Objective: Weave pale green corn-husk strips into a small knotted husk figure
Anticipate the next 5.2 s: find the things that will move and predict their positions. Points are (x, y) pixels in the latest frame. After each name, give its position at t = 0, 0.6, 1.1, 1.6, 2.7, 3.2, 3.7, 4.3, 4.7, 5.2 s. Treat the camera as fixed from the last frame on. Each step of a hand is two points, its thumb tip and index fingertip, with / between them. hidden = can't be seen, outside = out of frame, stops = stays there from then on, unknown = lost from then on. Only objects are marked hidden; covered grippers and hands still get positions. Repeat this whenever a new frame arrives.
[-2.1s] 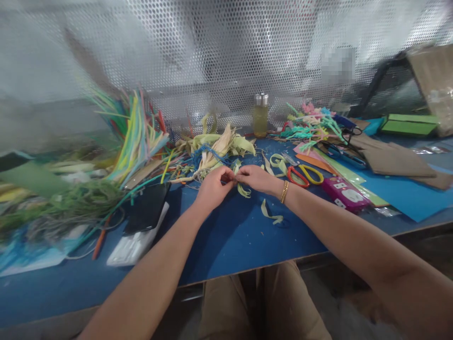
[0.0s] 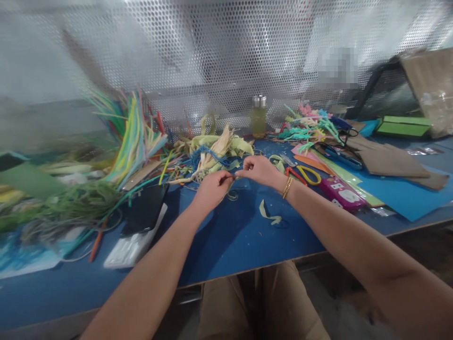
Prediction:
left hand: (233, 180)/(235, 183) (231, 185)/(230, 191) (235, 184)/(232, 192) (232, 175)/(229, 177) (232, 175)/(226, 180) (234, 175)/(226, 181) (230, 175)/(225, 176) (234, 180)/(228, 182) (232, 178)/(226, 183) (231, 181)/(225, 184)
right hand: (236, 174)/(248, 174) (237, 176)/(250, 173) (237, 172)/(251, 171) (238, 170)/(244, 171) (236, 177)/(236, 179) (238, 179)/(237, 179) (239, 176)/(233, 178) (239, 168)/(238, 171) (239, 169)/(238, 172) (293, 162)/(296, 159)

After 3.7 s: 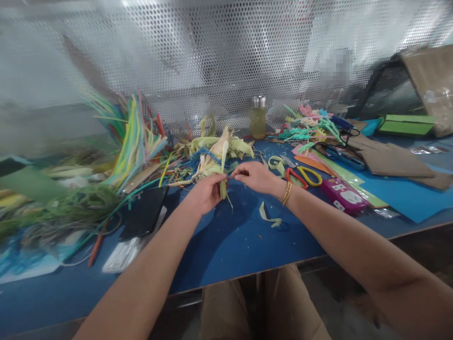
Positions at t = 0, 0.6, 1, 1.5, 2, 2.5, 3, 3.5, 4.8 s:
red and yellow handled scissors: (301, 175) (301, 175) (301, 175) (301, 175) (305, 176) (312, 152) (266, 213) (261, 206) (260, 196)
left hand: (229, 177)/(224, 179) (234, 182)/(227, 184) (231, 180)/(225, 185) (231, 183)/(224, 186) (230, 185)/(224, 188) (229, 186)/(222, 190) (229, 181)/(224, 184) stops
right hand: (238, 178)/(232, 180) (238, 170)/(237, 173) (238, 171)/(238, 174) (293, 163)/(296, 160) (299, 177)/(301, 172) (296, 153)/(297, 148) (264, 220)/(259, 204) (261, 212)/(258, 196) (247, 212)/(252, 192)

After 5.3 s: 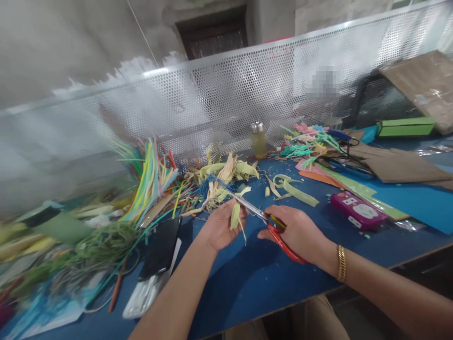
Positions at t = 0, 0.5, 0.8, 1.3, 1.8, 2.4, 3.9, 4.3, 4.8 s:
pale green corn-husk figure: (236, 210) (233, 211) (233, 210) (237, 202) (239, 208) (240, 208) (228, 190) (239, 191) (238, 189)
red and yellow handled scissors: (271, 224) (271, 224) (271, 223) (281, 225) (274, 225) (275, 226) (299, 204) (307, 199) (307, 199)
left hand: (241, 200)/(238, 206) (241, 207)/(239, 208) (241, 203)/(238, 209) (239, 200)/(239, 203) (242, 205)/(239, 210) (245, 203)/(240, 213) (233, 196)/(234, 192) (244, 202)/(245, 197) (246, 202)/(243, 198)
right hand: (260, 233)/(265, 220) (258, 237)/(262, 216) (258, 236)/(265, 223) (264, 234)/(271, 224) (261, 237)/(264, 216) (260, 237)/(267, 224) (263, 179)/(260, 178) (241, 185)/(242, 191) (246, 186)/(248, 189)

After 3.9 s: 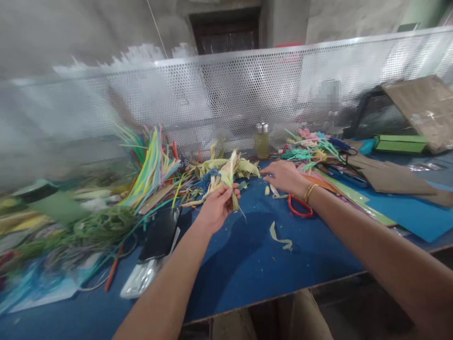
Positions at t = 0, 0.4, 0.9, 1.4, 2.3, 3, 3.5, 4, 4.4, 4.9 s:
pale green corn-husk figure: (231, 184) (242, 185) (242, 184) (247, 190) (239, 194) (239, 198) (243, 191) (246, 193) stops
red and yellow handled scissors: (298, 203) (307, 200) stops
left hand: (236, 190)/(237, 186) (247, 197)/(247, 192) (249, 197)/(245, 194) (253, 198)/(249, 200) (242, 192)/(239, 194) (240, 191)/(237, 188) (246, 193)/(244, 191) (245, 195)/(245, 192) (247, 199)/(249, 196) (250, 199)/(249, 199)
right hand: (265, 178)/(262, 177) (245, 180)/(245, 186) (250, 181)/(251, 185) (250, 186)/(251, 188) (249, 195)/(238, 196) (244, 199)/(230, 191) (256, 179)/(248, 178) (249, 185)/(247, 186) (247, 187)/(252, 196) (250, 186)/(252, 187)

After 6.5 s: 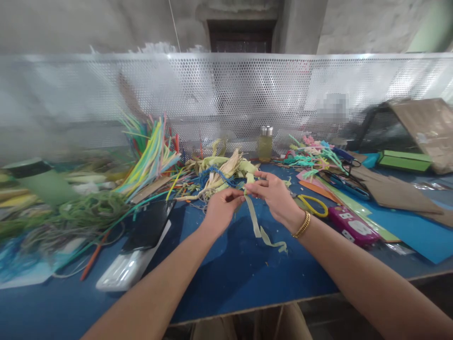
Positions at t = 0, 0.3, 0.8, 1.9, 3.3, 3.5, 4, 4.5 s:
left hand: (247, 198)/(246, 199) (245, 197)/(244, 199) (248, 196)/(245, 199) (241, 190)/(237, 192) (249, 195)/(248, 192) stops
right hand: (245, 186)/(253, 174) (248, 183)/(250, 180) (245, 188)/(250, 190) (238, 196)/(238, 195) (246, 184)/(250, 188) (245, 185)/(251, 190) (250, 182)/(255, 188) (247, 187)/(252, 194)

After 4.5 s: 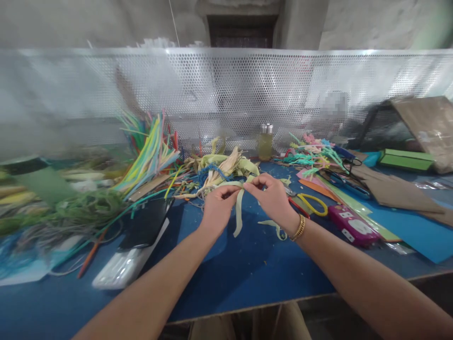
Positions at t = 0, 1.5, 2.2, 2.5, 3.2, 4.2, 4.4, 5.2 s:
pale green corn-husk figure: (240, 191) (233, 187) (228, 187) (227, 185) (239, 191) (239, 191) (239, 191) (232, 186)
left hand: (246, 192)/(244, 191) (239, 186)/(235, 186) (235, 187)/(233, 186) (238, 190)/(233, 182) (240, 190)/(241, 188) (242, 187)/(243, 189) (243, 187)/(242, 190) (235, 183)/(233, 183)
right hand: (245, 185)/(251, 192) (246, 189)/(242, 193) (240, 193)/(240, 197) (245, 195)/(231, 193) (247, 186)/(241, 178) (246, 187)/(243, 187) (246, 188)/(240, 185) (243, 195)/(231, 186)

